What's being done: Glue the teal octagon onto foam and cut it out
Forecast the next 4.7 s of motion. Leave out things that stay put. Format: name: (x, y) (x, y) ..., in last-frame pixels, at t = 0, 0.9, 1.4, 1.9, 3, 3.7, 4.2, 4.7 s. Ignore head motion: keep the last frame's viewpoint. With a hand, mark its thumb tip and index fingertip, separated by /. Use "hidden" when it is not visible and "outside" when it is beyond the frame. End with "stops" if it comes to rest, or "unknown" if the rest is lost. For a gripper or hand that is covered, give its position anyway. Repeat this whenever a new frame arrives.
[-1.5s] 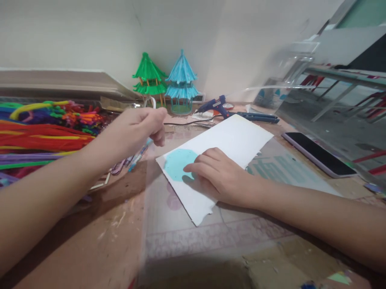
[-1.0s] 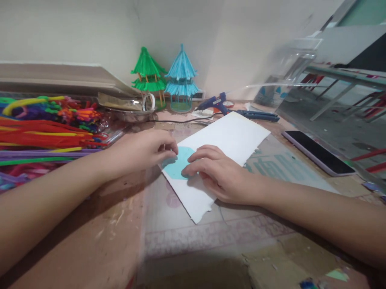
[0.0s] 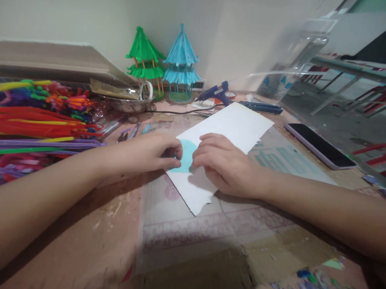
left hand: (179, 164)/(178, 161) (182, 169)/(178, 161) (174, 164)/(176, 163) (179, 149)/(178, 157) (163, 132)/(170, 128) (156, 132)/(157, 133) (158, 119)/(171, 121) (160, 115)/(167, 113)
right hand: (206, 161)/(191, 171) (199, 163)/(192, 172) (190, 171)/(182, 173) (198, 156)/(195, 159) (207, 149)/(198, 152) (202, 155)/(187, 156) (203, 151)/(187, 148) (203, 150)/(190, 147)

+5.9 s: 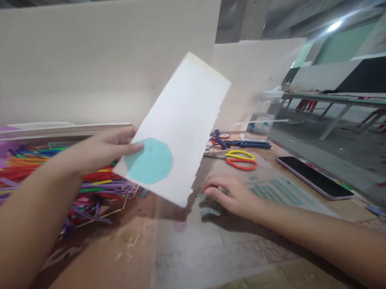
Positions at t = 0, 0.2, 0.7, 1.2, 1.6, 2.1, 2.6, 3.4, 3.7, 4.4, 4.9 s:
white foam board with teal octagon: (178, 132) (193, 126) (198, 114) (196, 123) (197, 122) (196, 124) (246, 77) (203, 127) (195, 131) stops
left hand: (150, 146)/(153, 144) (176, 155)/(173, 143) (188, 176)/(179, 161) (191, 182)/(183, 167) (190, 181)/(182, 168) (189, 176)/(182, 170) (188, 185)/(189, 188) (187, 176)/(187, 167) (186, 171)/(182, 167) (175, 161)/(176, 172) (179, 166)/(182, 170)
right hand: (202, 188)/(206, 197) (209, 167)/(198, 165) (203, 172)/(202, 161) (206, 172)/(204, 159) (206, 171)/(204, 159) (214, 161)/(208, 158) (251, 119)/(249, 120) (212, 166)/(206, 164) (208, 175)/(201, 170) stops

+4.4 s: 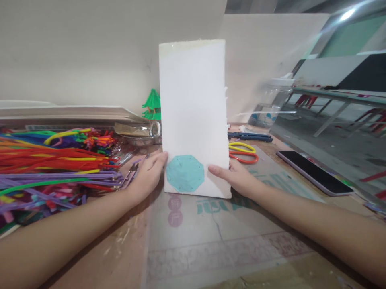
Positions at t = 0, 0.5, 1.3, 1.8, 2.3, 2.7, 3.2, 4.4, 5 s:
white foam board with teal octagon: (195, 120) (194, 118) (195, 117) (196, 115) (197, 110) (196, 111) (196, 105) (205, 108) (207, 114)
left hand: (171, 151)/(171, 163) (175, 157)/(178, 161) (172, 161)/(178, 161) (176, 156)/(177, 160) (175, 154)/(178, 155) (174, 155)/(173, 135) (174, 158)/(158, 119) (170, 150)/(162, 118) (168, 155)/(173, 151)
right hand: (206, 168)/(200, 163) (205, 168)/(200, 164) (205, 168)/(200, 163) (205, 168)/(200, 163) (205, 167)/(200, 162) (204, 170)/(200, 163) (203, 171)/(197, 165) (206, 166)/(201, 160) (207, 174)/(198, 171)

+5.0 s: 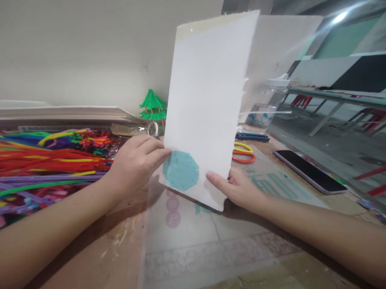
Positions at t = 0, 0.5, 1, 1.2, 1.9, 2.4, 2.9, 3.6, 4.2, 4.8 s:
white foam board with teal octagon: (204, 115) (200, 117) (202, 125) (203, 123) (204, 131) (204, 140) (203, 141) (219, 123) (230, 177) (231, 217)
left hand: (165, 156)/(171, 152) (167, 157)/(165, 158) (151, 142)/(146, 152) (156, 142)/(154, 150) (174, 147)/(172, 150) (173, 152)/(170, 158) (167, 157)/(167, 161) (164, 137)/(169, 132) (169, 168)/(171, 154) (177, 189)/(177, 173)
right hand: (205, 175)/(196, 172) (201, 185)/(193, 182) (205, 169)/(200, 167) (205, 169)/(201, 166) (211, 163)/(201, 164) (215, 155)/(207, 156) (214, 157)/(207, 159) (258, 111)/(239, 122) (302, 147)/(287, 153) (236, 155)/(237, 161)

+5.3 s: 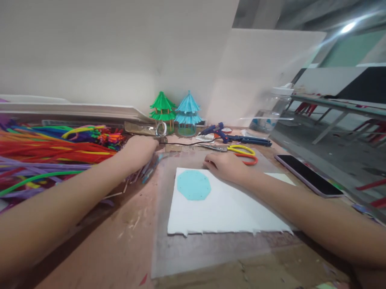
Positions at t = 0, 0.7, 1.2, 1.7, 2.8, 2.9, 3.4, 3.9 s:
small grey eraser: hidden hidden (215, 166) (215, 166) (203, 181) (207, 184) (202, 183) (207, 168)
left hand: (155, 152)/(158, 153) (187, 157)/(189, 155) (200, 194)/(201, 184) (203, 193)/(203, 193) (197, 196)/(201, 195) (197, 196)/(202, 194) (199, 197)/(199, 196) (200, 196)/(202, 192)
right hand: (205, 161)/(206, 168) (199, 158)/(192, 154) (210, 158)/(210, 166) (211, 164)/(208, 164) (210, 178)/(207, 185) (210, 180)/(207, 187) (211, 180)/(206, 186) (208, 168)/(206, 169)

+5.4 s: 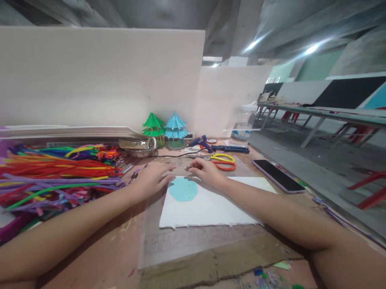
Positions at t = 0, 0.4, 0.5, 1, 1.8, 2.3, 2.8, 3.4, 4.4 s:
white foam board with teal octagon: (216, 201) (216, 201) (216, 201) (216, 201) (216, 201) (205, 208) (211, 209) (220, 174) (210, 171)
left hand: (174, 174)/(176, 169) (177, 169)/(181, 167) (171, 165)/(175, 166) (152, 164)/(150, 166) (178, 194)/(181, 170) (177, 211)/(182, 181) (175, 218)/(184, 174) (167, 153)/(172, 125) (161, 148)/(158, 121)
right hand: (188, 169)/(189, 170) (179, 168)/(176, 168) (181, 164)/(177, 163) (198, 179)/(203, 175) (195, 189)/(193, 176) (197, 192)/(194, 179) (196, 191)/(193, 176) (211, 154)/(204, 139) (219, 140)/(217, 147)

